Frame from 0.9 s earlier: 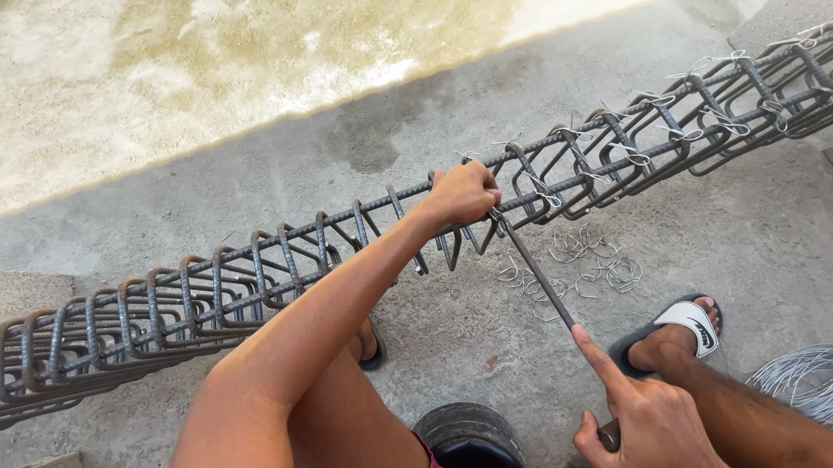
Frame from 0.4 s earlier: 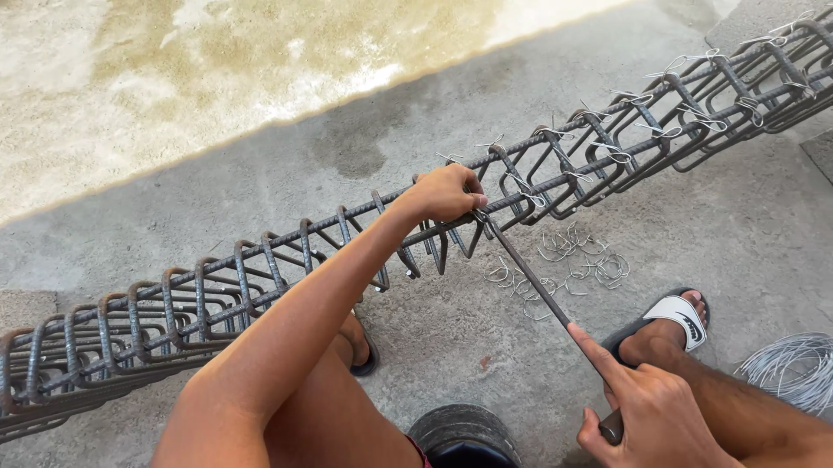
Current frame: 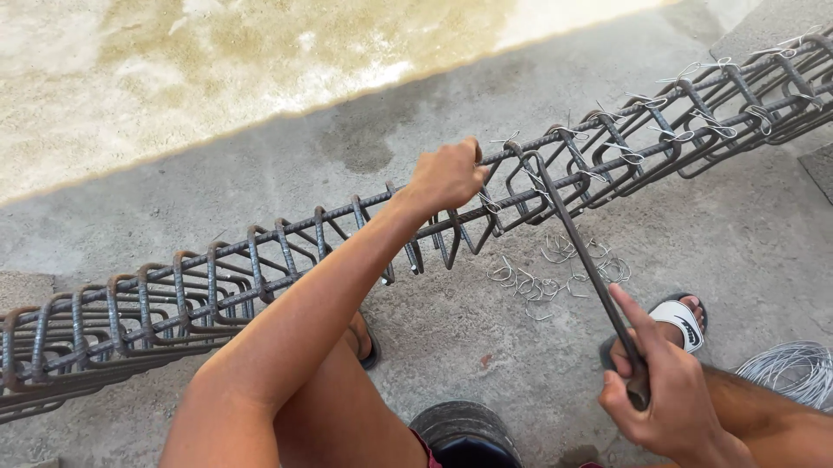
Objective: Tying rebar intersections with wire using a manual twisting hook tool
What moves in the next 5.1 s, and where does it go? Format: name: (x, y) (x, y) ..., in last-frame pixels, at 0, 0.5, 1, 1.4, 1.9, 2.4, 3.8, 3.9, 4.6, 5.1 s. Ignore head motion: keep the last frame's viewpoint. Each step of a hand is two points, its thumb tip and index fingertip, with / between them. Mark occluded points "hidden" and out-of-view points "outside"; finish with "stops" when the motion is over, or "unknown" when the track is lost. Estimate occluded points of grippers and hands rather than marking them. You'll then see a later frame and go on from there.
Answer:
metal twisting hook tool: (592, 273) (559, 220) (513, 212) (511, 201) (562, 244) (576, 276) (565, 279) (566, 279) (557, 284) (549, 303)
looped silver tie wire: (491, 208) (482, 197) (487, 220) (487, 217) (480, 215) (477, 223) (481, 213) stops
left hand: (482, 166)/(471, 164) (450, 154)/(443, 156) (479, 257)/(472, 203) (485, 248)/(478, 205) (469, 203)/(462, 198) (472, 205)/(459, 215) (478, 195)/(462, 212) (479, 195)/(461, 213) (481, 191)/(464, 208) (487, 197)/(465, 207)
right hand: (614, 378)/(615, 288) (594, 298)/(575, 238) (541, 279)/(523, 225) (540, 265)/(525, 214) (630, 350)/(591, 266) (663, 388)/(609, 291) (639, 383)/(604, 298) (638, 381)/(605, 297) (595, 412)/(596, 312) (561, 412)/(575, 322)

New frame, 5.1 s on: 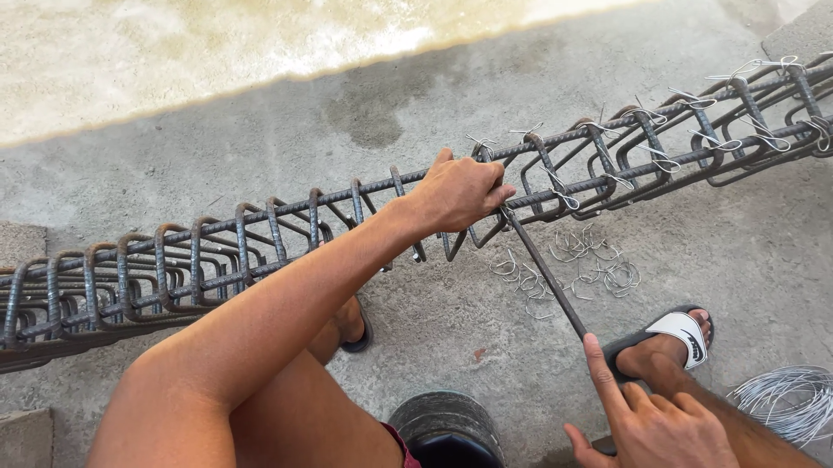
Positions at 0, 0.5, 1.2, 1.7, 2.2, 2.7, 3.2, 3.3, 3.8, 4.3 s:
metal twisting hook tool: (569, 312) (558, 314) (554, 318) (555, 320) (561, 317) (575, 243) (544, 215) (532, 216) (609, 263) (629, 296)
left hand: (514, 190)/(489, 199) (517, 188)/(498, 186) (519, 198)/(505, 202) (521, 190)/(507, 203) (523, 183)/(503, 197) (477, 186)/(450, 163) (490, 208)/(460, 163) (491, 206)/(460, 164) (488, 200)/(463, 175) (480, 184)/(473, 204)
right hand: (567, 428)/(595, 337) (548, 441)/(581, 336) (540, 441)/(575, 340) (543, 442)/(579, 350) (565, 439)/(589, 349) (589, 341)/(579, 254) (547, 280)/(552, 218) (551, 281)/(547, 220) (668, 328)/(624, 265) (713, 401)/(656, 301)

